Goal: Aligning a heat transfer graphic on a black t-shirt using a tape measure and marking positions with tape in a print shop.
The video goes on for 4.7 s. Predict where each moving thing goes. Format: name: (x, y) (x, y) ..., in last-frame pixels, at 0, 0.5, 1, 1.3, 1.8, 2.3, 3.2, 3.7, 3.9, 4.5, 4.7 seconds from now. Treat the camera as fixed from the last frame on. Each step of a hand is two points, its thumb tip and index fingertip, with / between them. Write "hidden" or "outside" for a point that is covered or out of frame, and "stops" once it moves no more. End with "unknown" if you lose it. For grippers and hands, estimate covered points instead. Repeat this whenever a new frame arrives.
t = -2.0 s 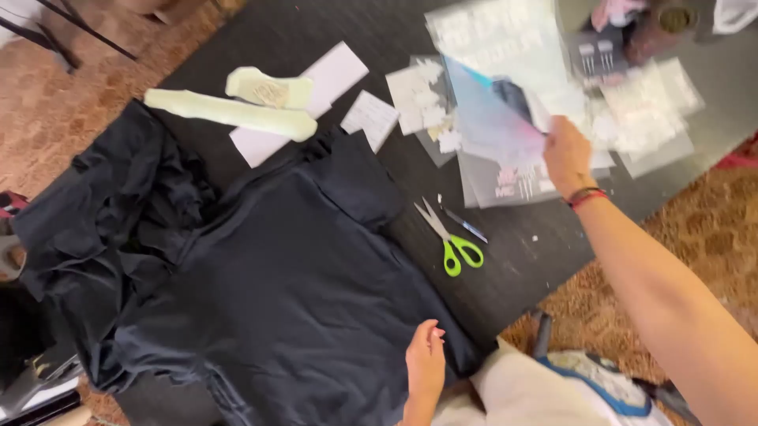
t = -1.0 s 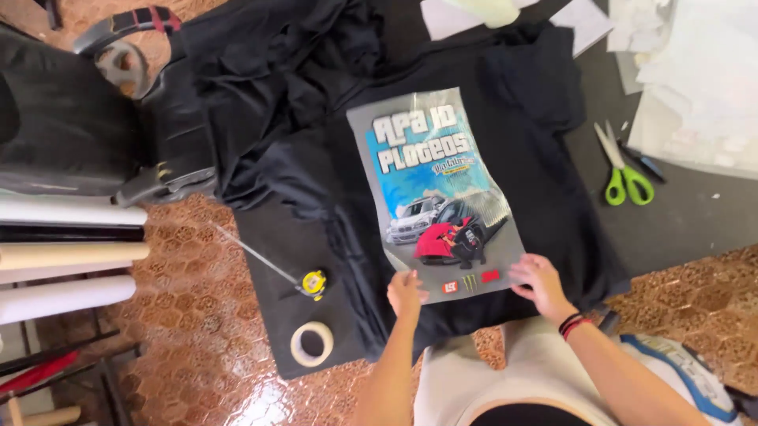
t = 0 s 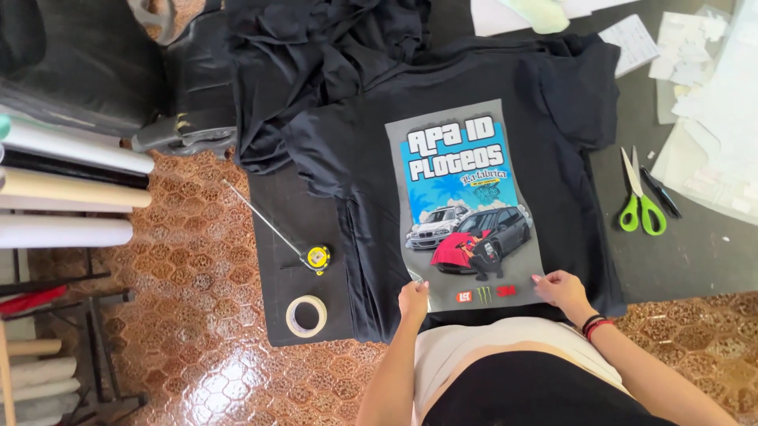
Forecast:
yellow tape measure: (316, 257) (316, 257) (321, 257) (347, 250) (476, 217) (466, 205) stops
left hand: (426, 283)/(427, 292) (381, 272)/(382, 278) (336, 247)/(309, 263) (363, 254)/(334, 247) (457, 211)/(459, 207) (413, 103)/(433, 81) (445, 116)/(441, 82) (431, 110)/(426, 102) (433, 126)/(430, 120) stops
right hand: (535, 280)/(541, 283) (539, 276)/(553, 298) (544, 273)/(563, 273) (541, 261)/(542, 257) (467, 207)/(471, 201) (461, 186)/(455, 192) (456, 180)/(458, 191) stops

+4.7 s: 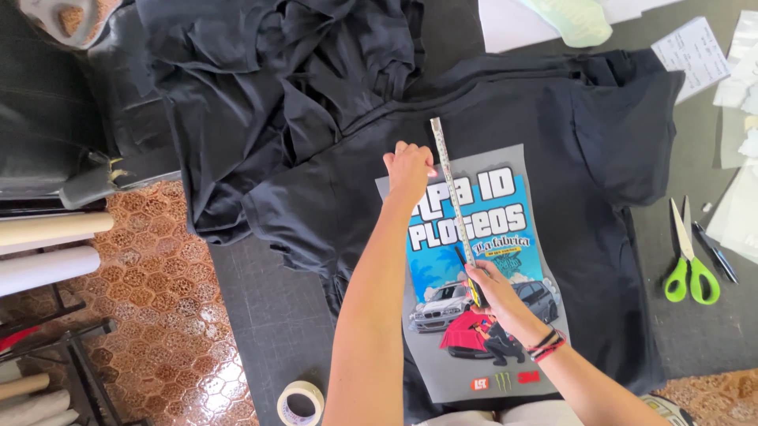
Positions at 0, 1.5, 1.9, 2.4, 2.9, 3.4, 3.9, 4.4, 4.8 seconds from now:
yellow tape measure: (476, 291) (514, 307) (581, 321) (553, 317) (546, 308) (491, 275) (490, 263) stops
left hand: (430, 171)/(430, 171) (385, 190)/(386, 171) (357, 315)/(338, 297) (332, 340)/(309, 334) (306, 287)/(300, 264) (375, 313)/(358, 294) (395, 308)/(383, 286) (398, 307)/(385, 285) (419, 295)/(406, 304)
right hand: (465, 264)/(467, 266) (500, 294)/(493, 280) (565, 333)/(557, 316) (539, 331)/(532, 310) (528, 323)/(529, 299) (476, 288)/(477, 271) (467, 278)/(495, 266) (472, 270)/(498, 257) (472, 274)/(495, 263)

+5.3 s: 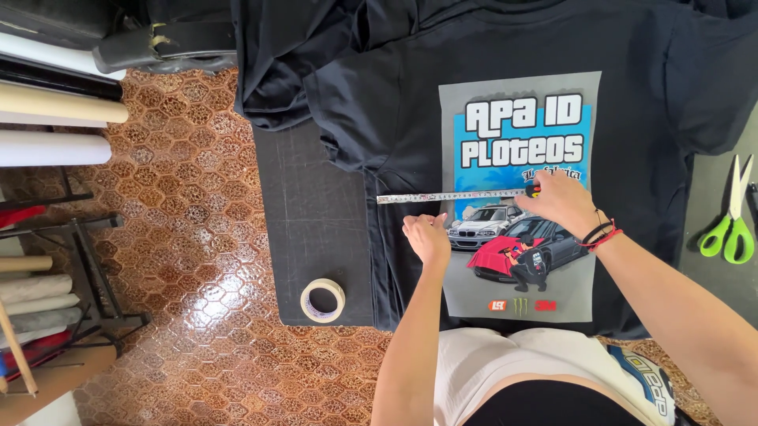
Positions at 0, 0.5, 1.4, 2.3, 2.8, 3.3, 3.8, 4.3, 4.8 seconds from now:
yellow tape measure: (535, 189) (547, 211) (471, 277) (506, 219) (505, 209) (502, 208) (494, 209) (494, 206) (506, 215)
left hand: (446, 217)/(437, 225) (477, 224)/(480, 244) (483, 240)/(485, 263) (528, 205)/(516, 223) (531, 194)/(520, 209) (529, 187)/(515, 203) (521, 189)/(508, 204) (514, 185)/(502, 187) (523, 195)/(518, 209)
right hand: (513, 197)/(537, 190) (525, 218)/(538, 212) (695, 126)/(729, 122) (662, 187)/(662, 187) (671, 185)/(669, 186) (672, 187)/(669, 186) (684, 195)/(685, 174) (674, 203)/(677, 173) (704, 199)/(725, 178)

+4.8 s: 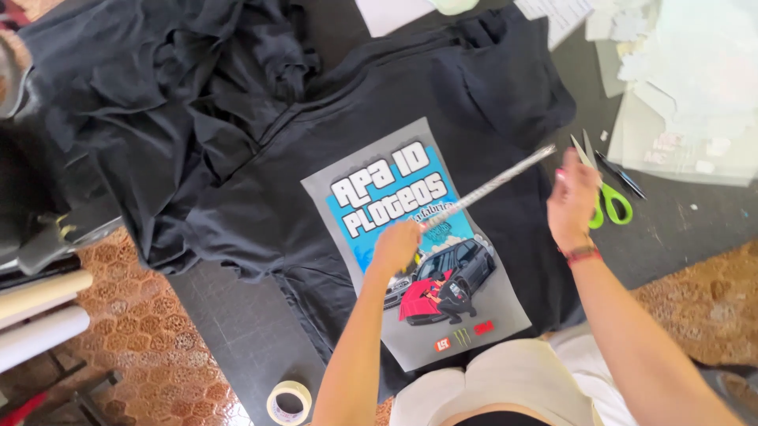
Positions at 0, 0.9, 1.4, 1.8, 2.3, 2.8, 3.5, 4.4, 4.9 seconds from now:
yellow tape measure: (410, 256) (409, 243) (395, 240) (374, 247) (379, 247) stops
left hand: (416, 232)/(419, 245) (321, 302)/(312, 287) (328, 287)/(306, 275) (336, 285)/(310, 271) (372, 269)/(360, 273) (371, 265)/(368, 270) (371, 266)/(367, 271) (373, 265)/(371, 270) (370, 270)/(354, 273)
right hand: (564, 174)/(567, 152) (416, 237)/(431, 238) (398, 235)/(414, 225) (387, 233)/(401, 227) (390, 231)/(402, 226) (394, 227)/(405, 225) (391, 230)/(404, 226) (388, 233)/(402, 226) (387, 237)/(405, 232)

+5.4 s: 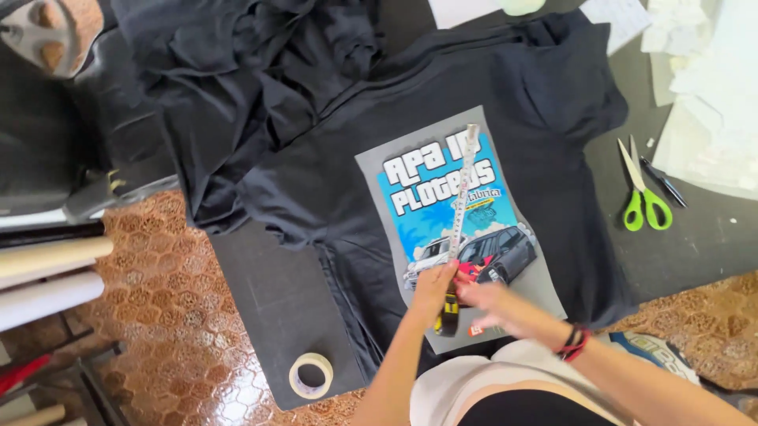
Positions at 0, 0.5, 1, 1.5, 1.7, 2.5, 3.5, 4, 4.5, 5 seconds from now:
yellow tape measure: (448, 312) (440, 249) (442, 235) (445, 235) (446, 238) (322, 326) stops
roll of masking tape: (310, 375) (310, 375) (310, 375) (310, 375) (310, 375) (310, 375) (452, 356) (478, 346) (447, 334) (418, 340)
short strip of masking tape: hidden hidden hidden hidden hidden hidden hidden (509, 323) (503, 311) (507, 291)
left hand: (457, 261)/(468, 276) (475, 227)/(459, 253) (474, 213)/(458, 237) (474, 211)/(453, 216) (467, 220)/(455, 225) (296, 305)/(285, 306) (486, 391)/(471, 389) (463, 320)/(453, 294) (484, 327)/(449, 290) (452, 346)/(457, 328)
right hand: (460, 294)/(449, 285) (568, 169)/(570, 164) (569, 168)/(575, 163) (570, 167)/(576, 164) (573, 166)/(577, 164) (563, 247)/(562, 233) (473, 361)/(468, 357) (551, 324)/(544, 337) (567, 297)/(553, 304) (482, 344)/(470, 346)

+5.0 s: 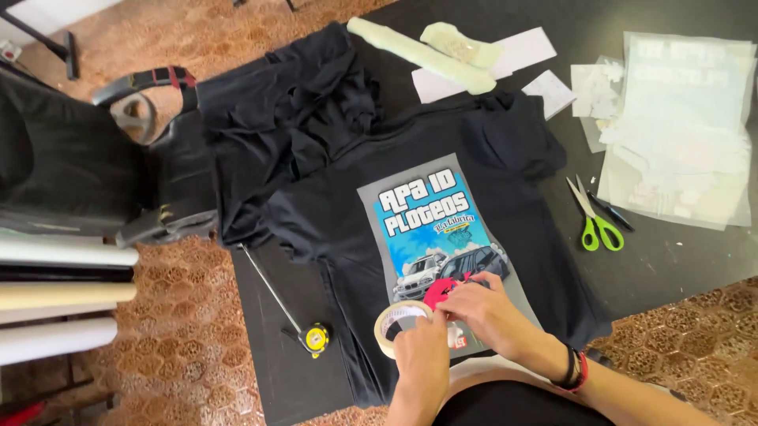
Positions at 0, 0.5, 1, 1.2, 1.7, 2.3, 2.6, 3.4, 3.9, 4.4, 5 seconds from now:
roll of masking tape: (403, 328) (403, 339) (311, 381) (315, 375) (315, 379) stops
short strip of masking tape: (468, 260) (469, 241) (470, 222) (475, 204) (460, 228) (454, 270) (447, 258) (417, 168) (410, 179) stops
left hand: (434, 339)/(439, 322) (429, 328)/(427, 336) (327, 380)/(298, 359) (334, 382)/(311, 361) (456, 246)/(456, 241) (442, 289)/(445, 282) (411, 257)/(417, 262) (436, 232)/(423, 226) (436, 232)/(424, 226) (436, 230)/(425, 224) (347, 387)/(326, 387)
right hand: (453, 313)/(442, 314) (437, 315)/(435, 318) (468, 231)/(473, 206) (465, 228)/(479, 186) (449, 264)/(468, 206) (457, 274)/(463, 275) (452, 247)/(444, 246) (416, 165)/(407, 154) (410, 176)/(401, 163) (422, 172)/(430, 147) (478, 241)/(484, 237)

